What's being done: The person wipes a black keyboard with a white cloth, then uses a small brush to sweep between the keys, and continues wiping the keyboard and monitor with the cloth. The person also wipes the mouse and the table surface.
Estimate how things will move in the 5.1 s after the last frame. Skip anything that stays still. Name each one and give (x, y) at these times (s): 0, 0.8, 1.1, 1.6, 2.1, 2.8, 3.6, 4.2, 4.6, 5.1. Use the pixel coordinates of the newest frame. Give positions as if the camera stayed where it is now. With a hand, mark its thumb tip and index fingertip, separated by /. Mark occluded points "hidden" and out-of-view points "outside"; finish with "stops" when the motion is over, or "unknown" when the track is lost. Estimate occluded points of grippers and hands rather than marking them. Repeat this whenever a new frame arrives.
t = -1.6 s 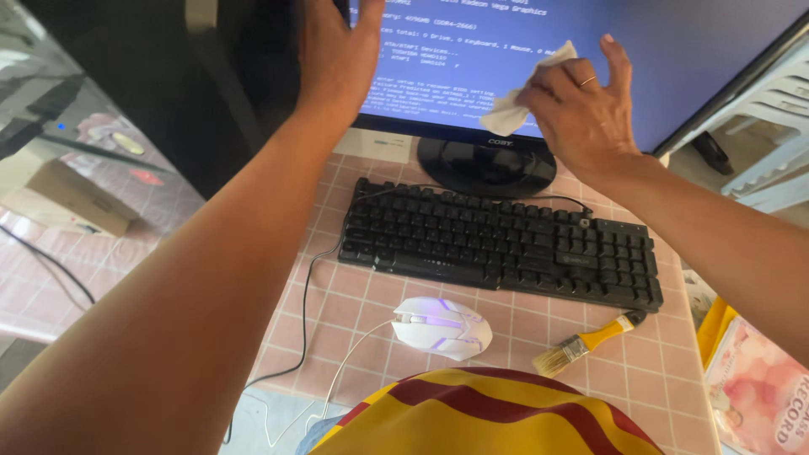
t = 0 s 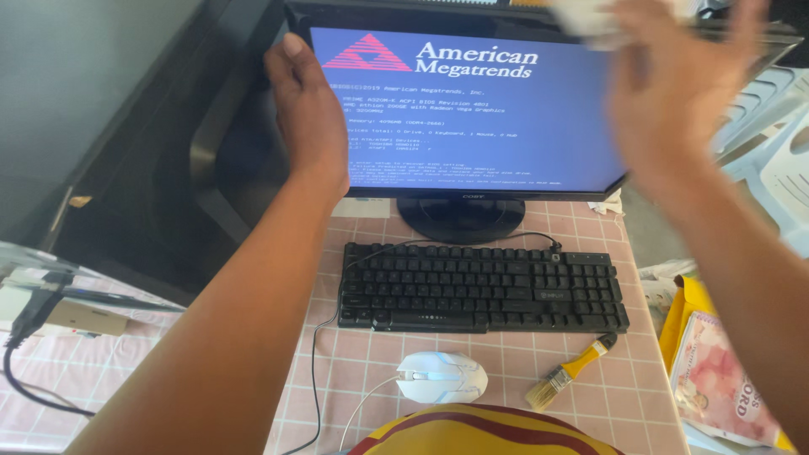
white cloth: (600, 18) (255, 25) (381, 26) (567, 28) (637, 8) (528, 14) (408, 206) (563, 236) (513, 211) (430, 169)
left hand: (288, 42)/(307, 45) (289, 49)/(288, 38) (289, 50)/(305, 48) (291, 48)/(298, 45) (292, 43)/(308, 43) (289, 47)/(306, 48) (284, 105)/(310, 97) (365, 309)/(330, 289) (381, 313)/(338, 290) (326, 148)/(317, 130)
right hand: (660, 54)/(636, 25) (309, 15)/(292, 8) unknown

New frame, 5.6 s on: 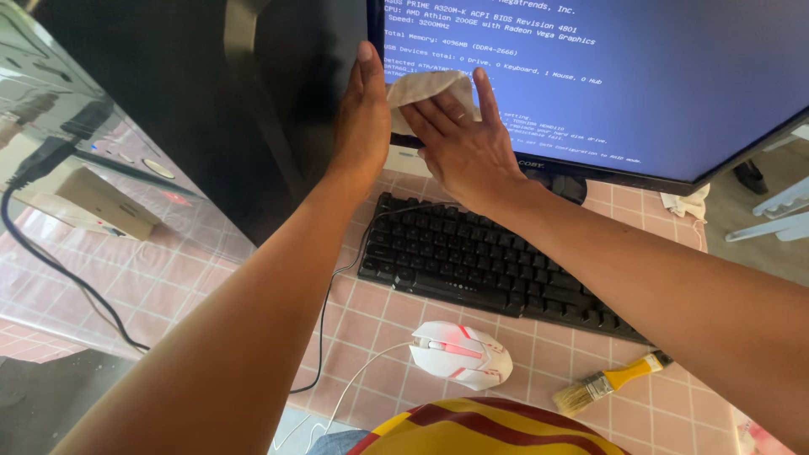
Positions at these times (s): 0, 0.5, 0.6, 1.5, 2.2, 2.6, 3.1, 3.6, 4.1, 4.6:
white cloth: (427, 91) (626, 93) (480, 64) (510, 34) (762, 55) (492, 16) (613, 111) (696, 177) (562, 167) (585, 182)
left hand: (364, 54)/(373, 49) (374, 58)/(383, 52) (371, 52)/(375, 46) (382, 57)/(387, 49) (382, 62)/(380, 50) (382, 61)/(392, 51) (384, 65)/(380, 53) stops
right hand: (432, 153)/(413, 105) (551, 154)/(602, 80) (457, 136)/(472, 64) (470, 107)/(491, 52) (634, 90)/(707, 52) (398, 50)/outside (777, 69)/outside (670, 143)/(698, 155) (603, 124)/(557, 143) (678, 176)/(609, 164)

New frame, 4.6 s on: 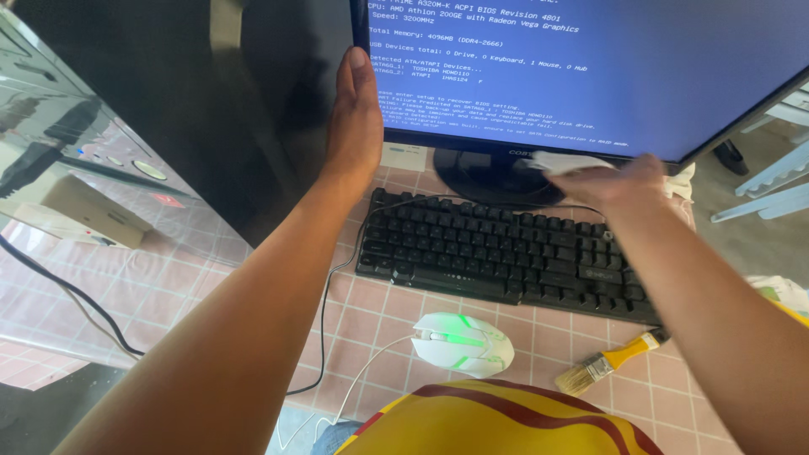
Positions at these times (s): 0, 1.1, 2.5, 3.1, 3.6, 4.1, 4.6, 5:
white cloth: (569, 163) (658, 163) (484, 260) (404, 301) (462, 247) (418, 225) (395, 210) (375, 191)
left hand: (357, 57)/(354, 47) (356, 56)/(352, 51) (489, 239)/(501, 234) (390, 275)/(400, 270) (460, 286)/(414, 238) (400, 236)/(399, 222) (368, 211)/(369, 203) (354, 213)/(347, 184)
right hand: (657, 150)/(591, 144) (671, 105)/(630, 132) (495, 202)/(477, 218) (410, 277)/(398, 259) (471, 222)/(465, 217) (441, 239)/(431, 213) (395, 212)/(396, 198) (395, 195)/(399, 184)

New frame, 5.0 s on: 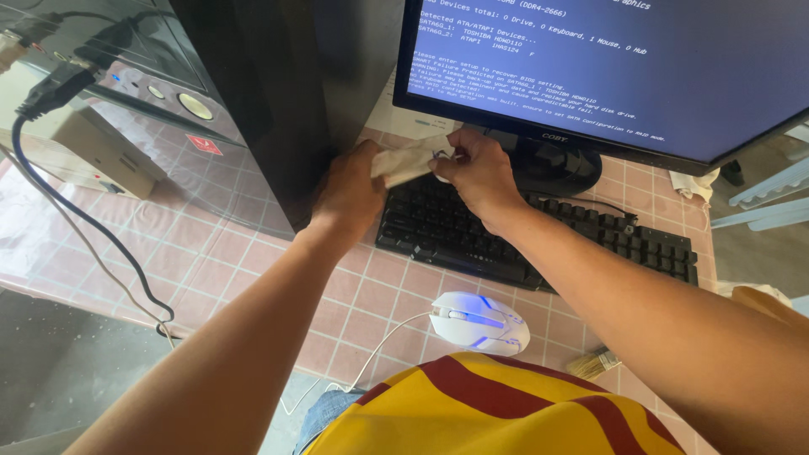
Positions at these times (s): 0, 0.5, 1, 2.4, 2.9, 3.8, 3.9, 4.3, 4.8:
white cloth: (410, 161) (415, 159) (415, 165) (434, 179) (463, 188) (546, 203) (544, 207) (585, 220) (617, 228)
left hand: (385, 181)/(381, 150) (380, 162)/(385, 145) (383, 178)/(388, 158) (390, 191)/(399, 148) (420, 179)/(425, 181) (508, 206)/(508, 196) (507, 196)/(506, 197) (536, 206)/(542, 213) (567, 217)/(574, 221)
right hand: (430, 168)/(434, 157) (438, 178)/(447, 163) (437, 175)/(435, 151) (481, 191)/(478, 179) (501, 196)/(502, 189) (583, 220)/(586, 210) (586, 220)/(585, 212) (629, 230)/(626, 223) (661, 239)/(655, 229)

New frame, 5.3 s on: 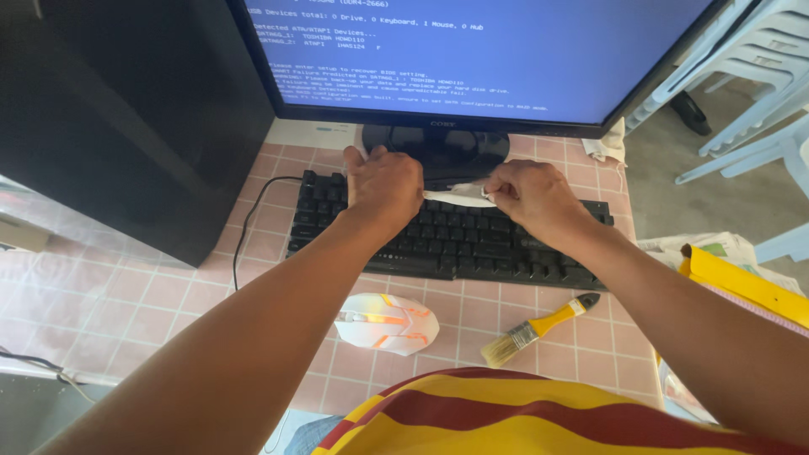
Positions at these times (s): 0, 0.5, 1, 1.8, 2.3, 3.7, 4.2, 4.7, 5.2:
white cloth: (458, 196) (390, 186) (352, 154) (358, 257) (349, 255) (333, 227) (328, 189) (323, 183) (325, 194)
left hand: (410, 192)/(409, 200) (356, 181)/(349, 171) (276, 140)/(291, 142) (323, 230)/(338, 225) (301, 214)/(320, 212) (294, 244)/(292, 219) (297, 212)/(287, 194) (287, 201)/(272, 184) (277, 211)/(272, 189)
right hand: (494, 194)/(493, 187) (418, 186)/(418, 181) (416, 153)/(413, 150) (401, 267)/(417, 255) (395, 272)/(394, 251) (374, 241)/(388, 215) (354, 202)/(365, 196) (364, 201)/(374, 182) (371, 205)/(379, 187)

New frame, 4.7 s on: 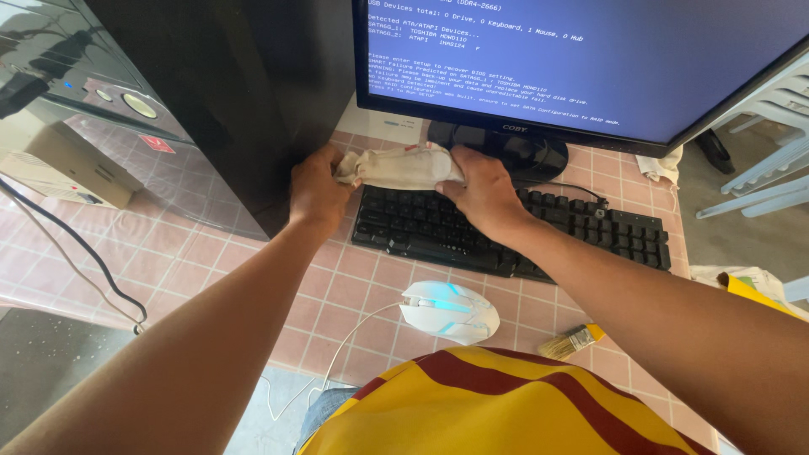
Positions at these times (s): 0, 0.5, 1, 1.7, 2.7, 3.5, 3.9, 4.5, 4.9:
white cloth: (399, 168) (402, 179) (409, 187) (560, 214) (732, 267) (716, 304) (708, 306) (757, 284) (747, 272)
black keyboard: (508, 230) (508, 230) (508, 230) (508, 230) (555, 226) (543, 234) (539, 238) (551, 235) (562, 242)
left hand: (361, 181)/(349, 164) (350, 190)/(349, 168) (361, 190)/(361, 179) (358, 198)/(349, 206) (338, 188)/(343, 178) (323, 152)/(342, 151) (293, 158)/(332, 151) (350, 164)/(369, 193) (382, 182)/(382, 220)
right hand: (439, 189)/(450, 172) (446, 193)/(456, 178) (462, 199)/(461, 193) (577, 216)/(578, 199) (760, 218)/(743, 208) (729, 248)/(715, 206) (724, 250)/(714, 200) (755, 213)/(697, 235) (771, 199)/(720, 225)

